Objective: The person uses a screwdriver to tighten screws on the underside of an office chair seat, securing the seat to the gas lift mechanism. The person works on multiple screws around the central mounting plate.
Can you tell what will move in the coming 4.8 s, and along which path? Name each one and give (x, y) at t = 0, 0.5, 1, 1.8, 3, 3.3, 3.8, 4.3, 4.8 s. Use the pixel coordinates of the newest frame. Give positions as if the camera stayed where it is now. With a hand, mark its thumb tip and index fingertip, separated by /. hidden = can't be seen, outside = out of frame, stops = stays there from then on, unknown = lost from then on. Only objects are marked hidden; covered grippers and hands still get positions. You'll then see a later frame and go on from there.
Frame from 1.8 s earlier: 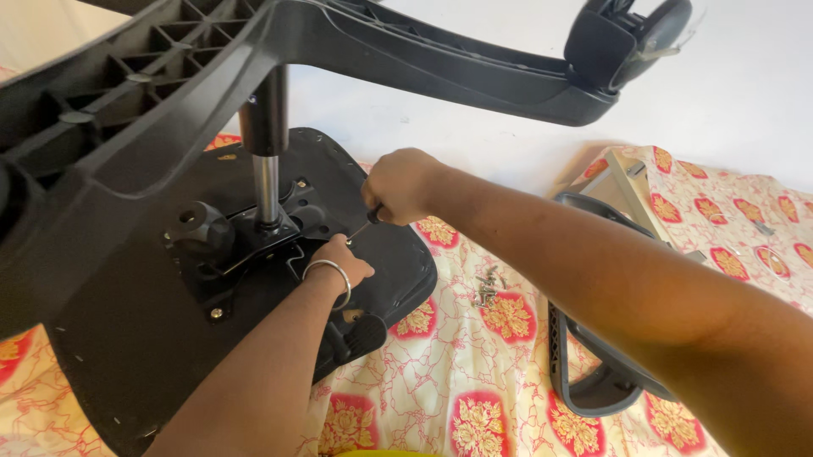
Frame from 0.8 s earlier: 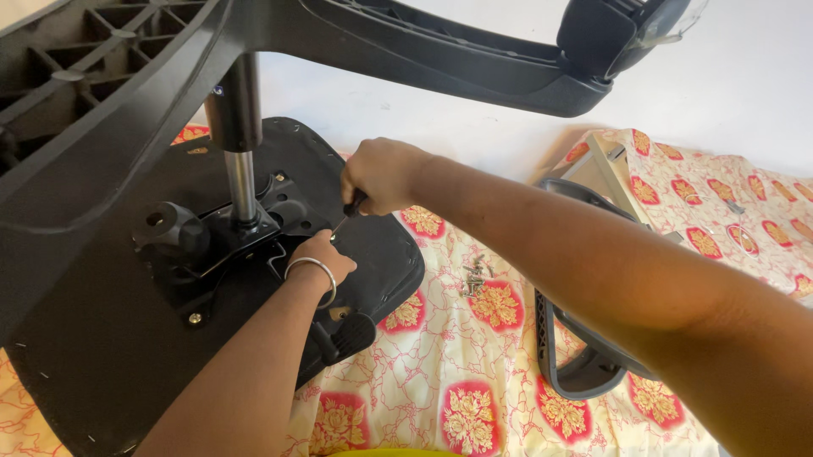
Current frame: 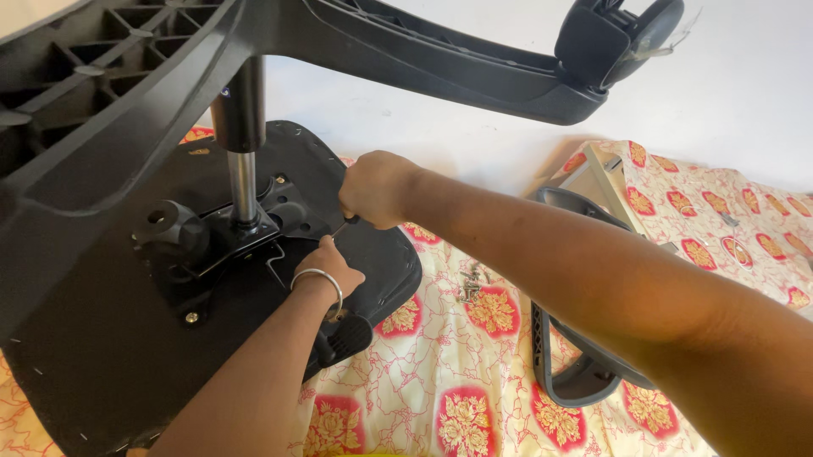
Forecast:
left hand: (358, 277)/(323, 241) (361, 277)/(329, 240) (359, 275)/(327, 238) (360, 275)/(331, 238) (356, 273)/(328, 239) (358, 273)/(324, 237) (359, 274)/(327, 238) (359, 275)/(327, 235) (350, 261)/(334, 240)
right hand: (381, 213)/(367, 215) (368, 214)/(374, 208) (378, 217)/(354, 220) (374, 221)/(377, 211) (358, 219)/(332, 205) (380, 209)/(357, 212) (355, 217)/(344, 194) (381, 211)/(362, 210) (369, 220)/(364, 210)

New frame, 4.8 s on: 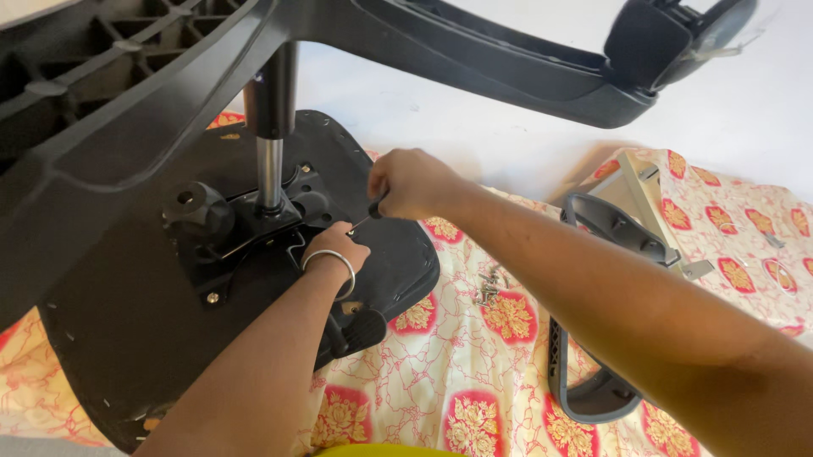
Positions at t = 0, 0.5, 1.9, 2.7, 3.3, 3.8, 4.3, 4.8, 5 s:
black-handled screwdriver: (375, 212) (399, 238) (409, 256) (406, 251) (408, 254) stops
left hand: (361, 250)/(347, 227) (349, 235)/(348, 234) (356, 239)/(351, 232) (354, 236)/(349, 229) (334, 226)/(331, 230) stops
right hand: (383, 210)/(378, 198) (412, 248)/(415, 226) (434, 268)/(433, 273) (422, 269)/(427, 254) (420, 274)/(436, 246) (432, 281)/(433, 260) (429, 275)/(434, 293) (427, 280)/(436, 245) (428, 269)/(423, 270)

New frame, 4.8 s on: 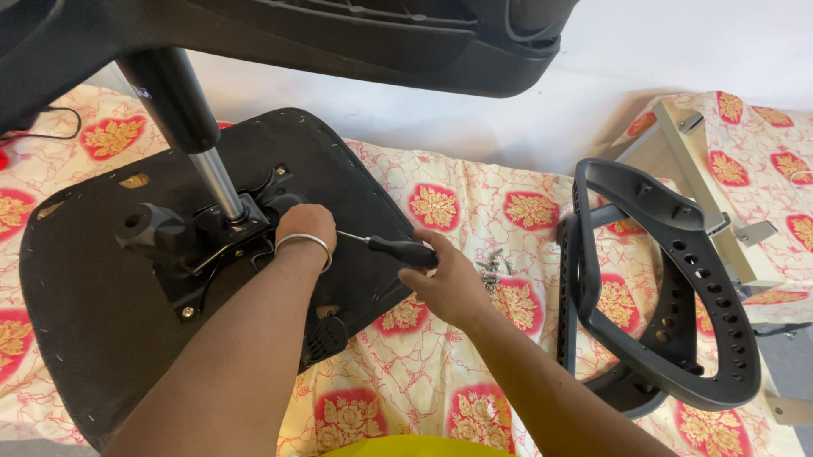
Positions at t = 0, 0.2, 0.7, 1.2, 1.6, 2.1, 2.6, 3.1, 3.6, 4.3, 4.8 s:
right hand: (404, 270)/(417, 231) (409, 258)/(409, 258) (407, 268)/(415, 247) (412, 261)/(414, 246) (414, 256)/(413, 265) (405, 269)/(412, 242) (411, 261)/(416, 266) (409, 272)/(415, 240) (409, 262)/(429, 239) (417, 261)/(424, 239) (418, 255)/(422, 250)

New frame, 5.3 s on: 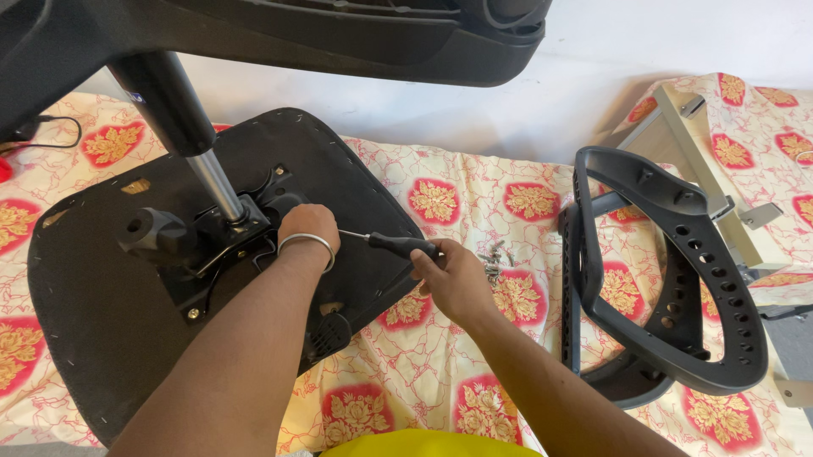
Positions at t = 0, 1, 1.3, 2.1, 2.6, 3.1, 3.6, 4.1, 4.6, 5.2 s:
right hand: (415, 256)/(423, 253) (410, 260)/(417, 250) (408, 261)/(422, 245) (413, 258)/(419, 247) (410, 264)/(420, 236) (411, 259)/(421, 242) (412, 261)/(418, 253) (414, 267)/(426, 241) (421, 257)/(421, 261) (434, 262)/(422, 270)

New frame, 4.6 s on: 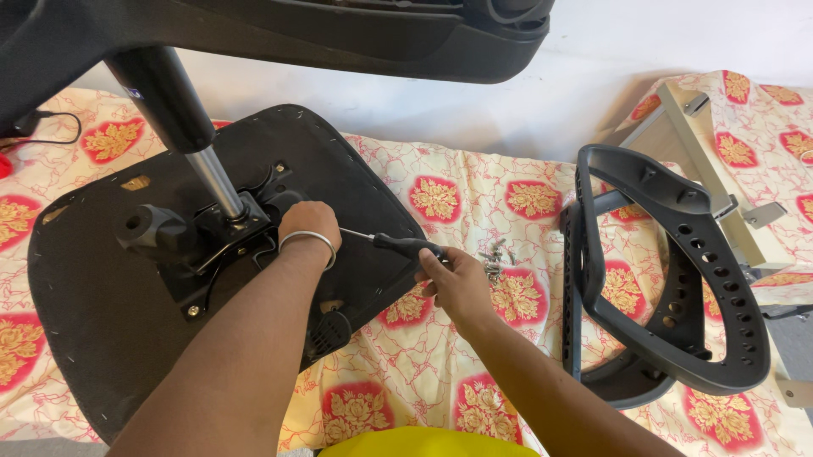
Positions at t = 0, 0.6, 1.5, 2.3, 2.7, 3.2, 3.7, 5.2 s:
black-handled screwdriver: (393, 244) (394, 250) (392, 244) (382, 232) (379, 231) (370, 226) (370, 222) (355, 205)
right hand: (423, 254)/(423, 258) (436, 258)/(423, 267) (417, 262)/(422, 243) (398, 254)/(411, 235) (389, 256)/(402, 219) (390, 244)/(388, 209) (404, 236)/(379, 212) (378, 208)/(352, 184)

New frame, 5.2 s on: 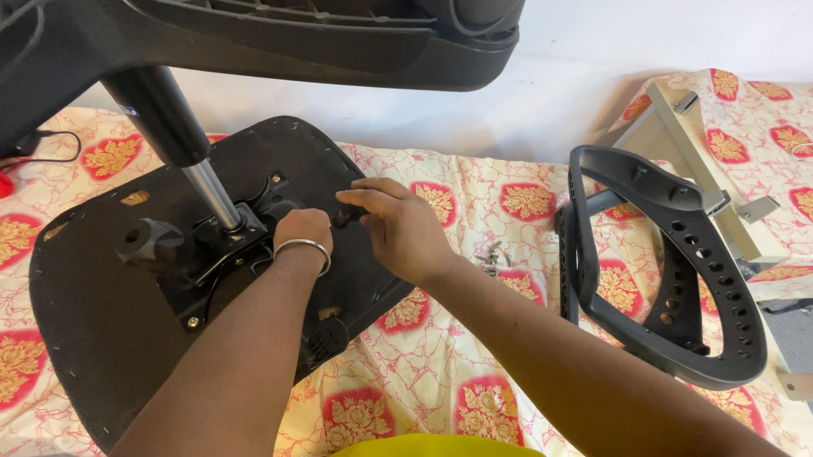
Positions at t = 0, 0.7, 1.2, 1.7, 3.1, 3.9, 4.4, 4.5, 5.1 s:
right hand: (371, 217)/(345, 194) (368, 221)/(340, 187) (353, 218)/(364, 182) (340, 226)/(360, 186) (362, 219)/(358, 182) (357, 235)/(328, 193) (349, 230)/(350, 191) (358, 218)/(339, 179) (358, 226)/(322, 196)

